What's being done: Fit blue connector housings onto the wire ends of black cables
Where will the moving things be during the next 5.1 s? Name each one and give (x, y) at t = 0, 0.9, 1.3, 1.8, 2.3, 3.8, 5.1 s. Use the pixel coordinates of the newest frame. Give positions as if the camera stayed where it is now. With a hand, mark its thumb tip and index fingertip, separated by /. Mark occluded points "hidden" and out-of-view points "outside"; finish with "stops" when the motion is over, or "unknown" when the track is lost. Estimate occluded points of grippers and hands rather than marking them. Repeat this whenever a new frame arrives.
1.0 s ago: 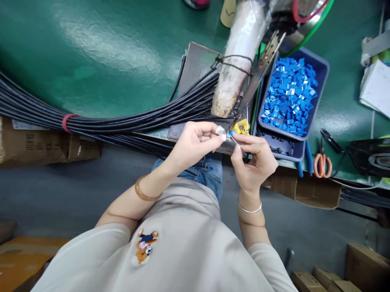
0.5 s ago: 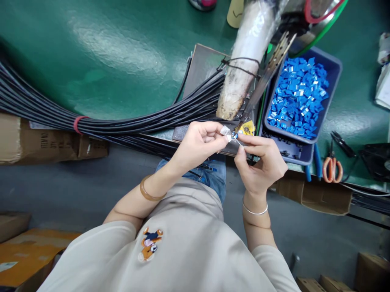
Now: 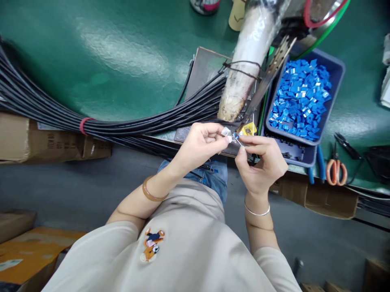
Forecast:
blue connector housing: (235, 137) (234, 148) (233, 150) (235, 144) (238, 138) (236, 143) (237, 141)
left hand: (232, 141)/(229, 145) (233, 152)/(227, 149) (233, 154)/(226, 151) (232, 149)/(227, 150) (231, 143)/(229, 144) (232, 148)/(230, 148) (234, 146)/(231, 146)
right hand: (240, 148)/(243, 153) (238, 154)/(239, 156) (237, 156)/(237, 158) (238, 149)/(237, 151) stops

